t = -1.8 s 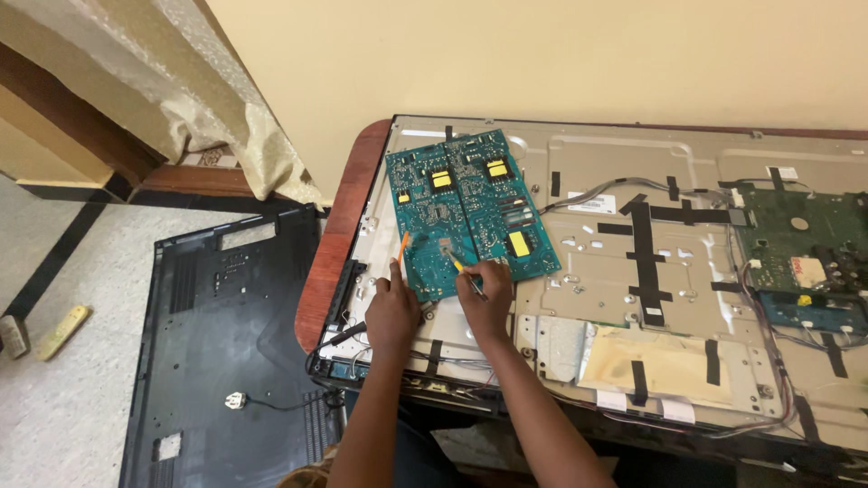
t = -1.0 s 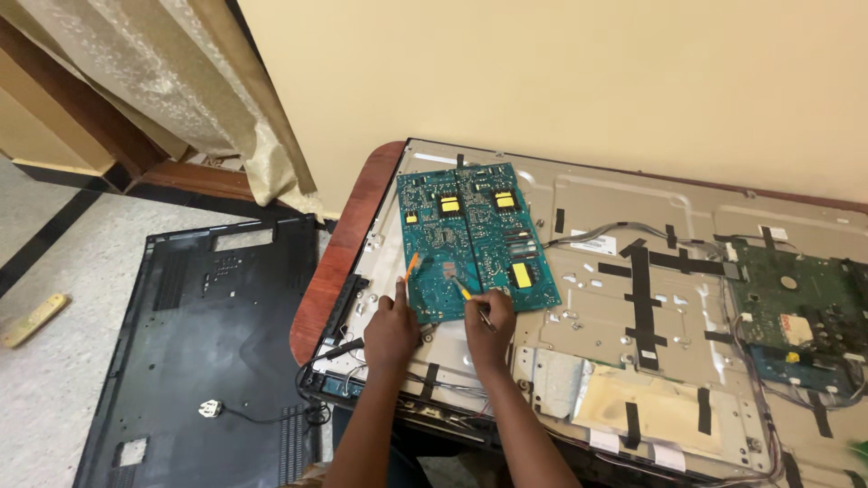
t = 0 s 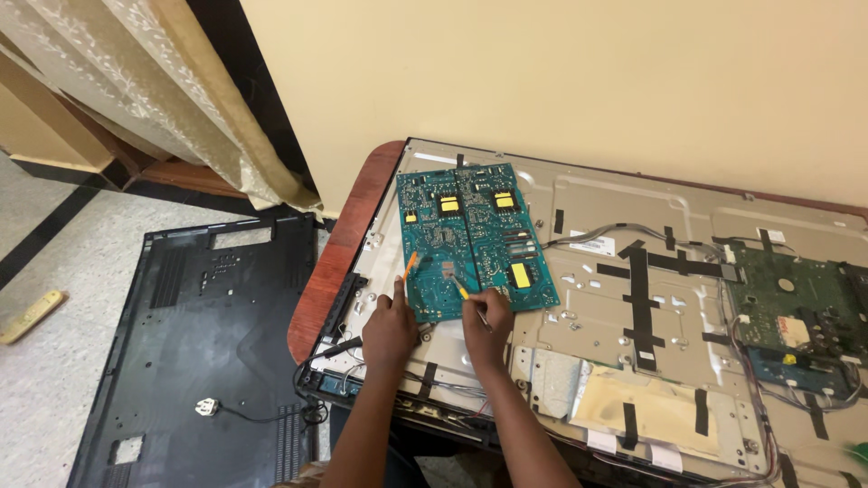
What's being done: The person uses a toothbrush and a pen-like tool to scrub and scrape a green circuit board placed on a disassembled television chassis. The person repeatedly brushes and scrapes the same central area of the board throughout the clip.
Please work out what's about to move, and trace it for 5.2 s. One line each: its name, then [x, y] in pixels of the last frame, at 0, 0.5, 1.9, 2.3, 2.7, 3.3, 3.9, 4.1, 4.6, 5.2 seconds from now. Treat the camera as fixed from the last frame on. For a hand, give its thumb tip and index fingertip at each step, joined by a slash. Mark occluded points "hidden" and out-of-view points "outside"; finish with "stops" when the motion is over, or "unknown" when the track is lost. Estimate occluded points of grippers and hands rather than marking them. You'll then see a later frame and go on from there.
yellow pen-like craft knife: [467, 297] [463, 296] [463, 295] [462, 295] [461, 297] [463, 298] [461, 298] [460, 297] [487, 294] [486, 282]
right hand: [471, 301]/[474, 304] [467, 300]/[470, 301] [466, 301]/[470, 302] [465, 302]/[469, 302] [466, 303]/[468, 305] [467, 301]/[469, 305] [465, 302]/[467, 305] [466, 303]/[469, 304] [480, 292]/[483, 284] [465, 278]/[471, 272]

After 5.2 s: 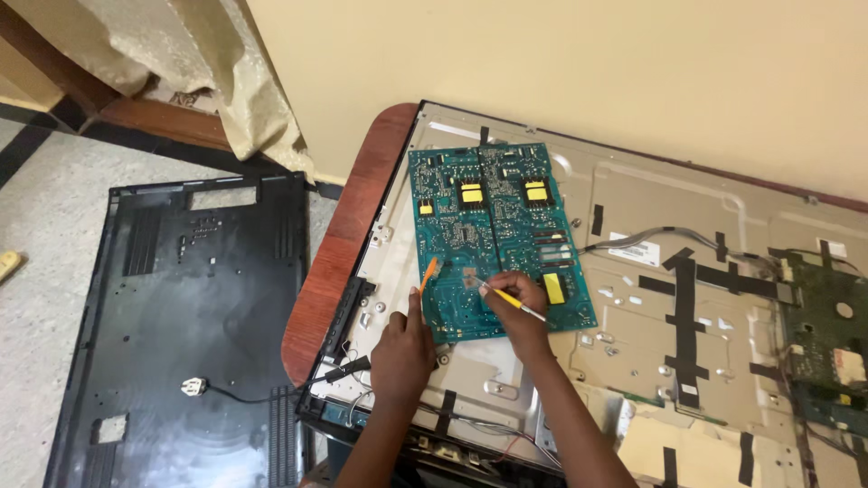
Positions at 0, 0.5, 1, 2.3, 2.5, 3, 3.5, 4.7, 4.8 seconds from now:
yellow pen-like craft knife: [510, 298] [511, 308] [507, 308] [502, 313] [505, 311] [502, 313] [500, 315] stops
right hand: [486, 291]/[493, 284] [479, 291]/[483, 288] [475, 298]/[480, 294] stops

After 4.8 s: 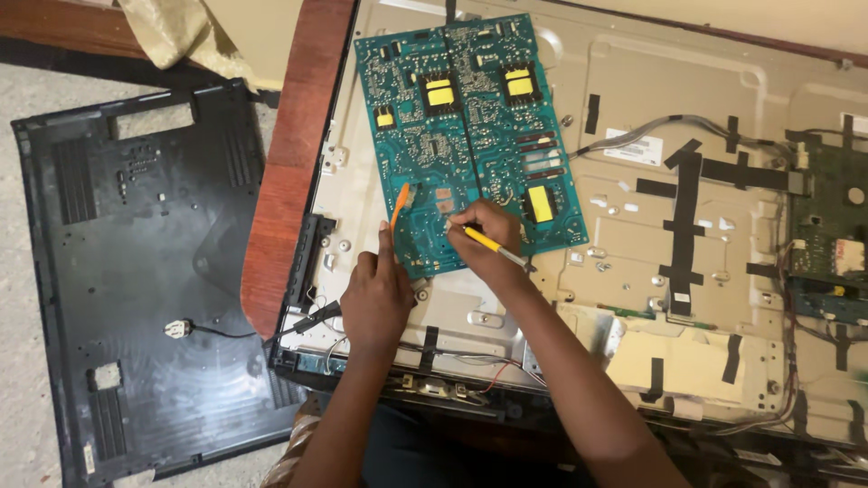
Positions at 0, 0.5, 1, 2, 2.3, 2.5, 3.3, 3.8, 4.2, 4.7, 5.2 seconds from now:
orange toothbrush: [396, 213] [400, 210] [415, 229] [418, 235] [421, 233] [416, 236] [379, 203] stops
yellow pen-like craft knife: [486, 241] [490, 240] [480, 271] [469, 287] [472, 283] [471, 277] [515, 231] [516, 205] [504, 217] stops
left hand: [398, 263]/[383, 222] [400, 267]/[386, 227] [404, 276]/[405, 237] [414, 274]/[411, 255] [412, 275]/[412, 256] [411, 285]/[411, 267] [380, 247]/[358, 214] [385, 232]/[348, 206] stops
right hand: [455, 221]/[463, 218] [455, 227]/[461, 224] [449, 256]/[454, 255] [441, 271]/[446, 268] [441, 268]/[446, 267] [441, 261]/[446, 258] [476, 202]/[481, 187] [468, 201]/[472, 195] [467, 207]/[470, 201] stops

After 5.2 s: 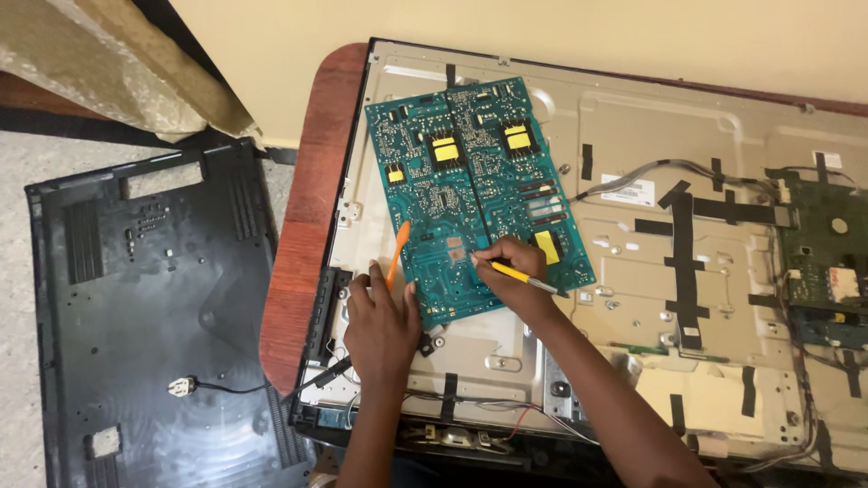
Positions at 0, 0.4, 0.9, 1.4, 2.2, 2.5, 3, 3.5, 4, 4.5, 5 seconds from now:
yellow pen-like craft knife: [514, 274] [512, 270] [511, 266] [511, 267] [511, 266] [505, 270] [504, 270] [506, 265] [509, 269] [508, 269] [496, 285]

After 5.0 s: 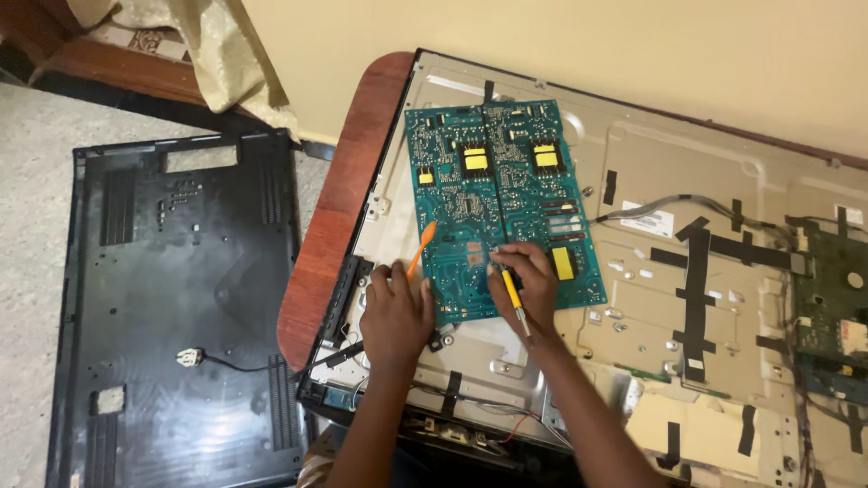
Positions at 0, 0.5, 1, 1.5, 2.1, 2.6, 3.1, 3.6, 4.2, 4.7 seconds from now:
orange toothbrush: [419, 252] [418, 252] [421, 252] [419, 251] [419, 247] [441, 263] [456, 271] [460, 274] [446, 261] [435, 263]
yellow pen-like craft knife: [513, 291] [504, 301] [504, 299] [498, 299] [494, 300] [502, 301] [515, 322] stops
left hand: [424, 281]/[397, 264] [426, 282]/[397, 265] [430, 283]/[403, 265] [425, 280]/[400, 264] [427, 281]/[401, 263] [431, 288]/[417, 263] [440, 316]/[428, 269] [442, 308]/[427, 255] [424, 320]/[413, 259] [426, 307]/[405, 263]
right hand: [495, 276]/[494, 261] [484, 280]/[493, 276] [489, 280]/[497, 278] [481, 275]/[489, 270] [480, 275]/[487, 271] [484, 279]/[492, 275] [484, 301]/[489, 299] [490, 296]/[495, 294] [484, 303]/[489, 304] [485, 304]/[491, 304]

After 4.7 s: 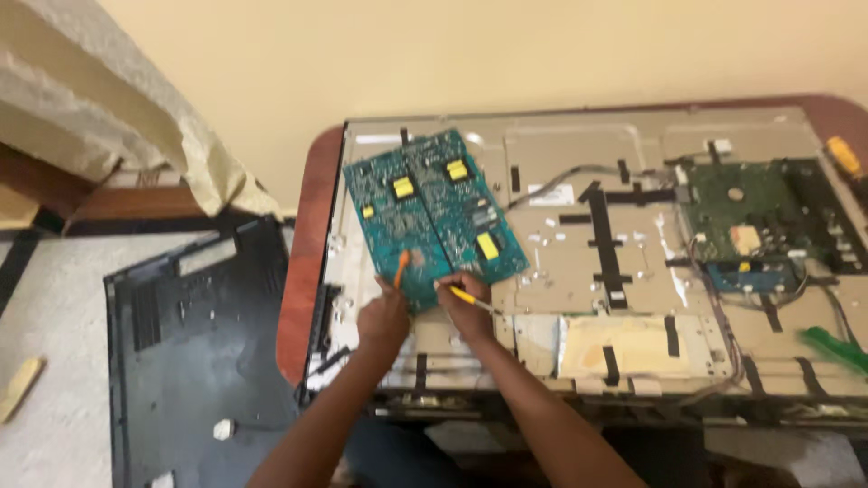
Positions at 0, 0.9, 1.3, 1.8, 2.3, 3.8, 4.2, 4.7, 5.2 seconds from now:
orange toothbrush: [400, 271] [374, 261] stops
yellow pen-like craft knife: [464, 296] [449, 280] stops
left hand: [401, 307]/[377, 276] [379, 293]/[362, 273] stops
right hand: [438, 288]/[443, 287] [435, 277]/[438, 268] stops

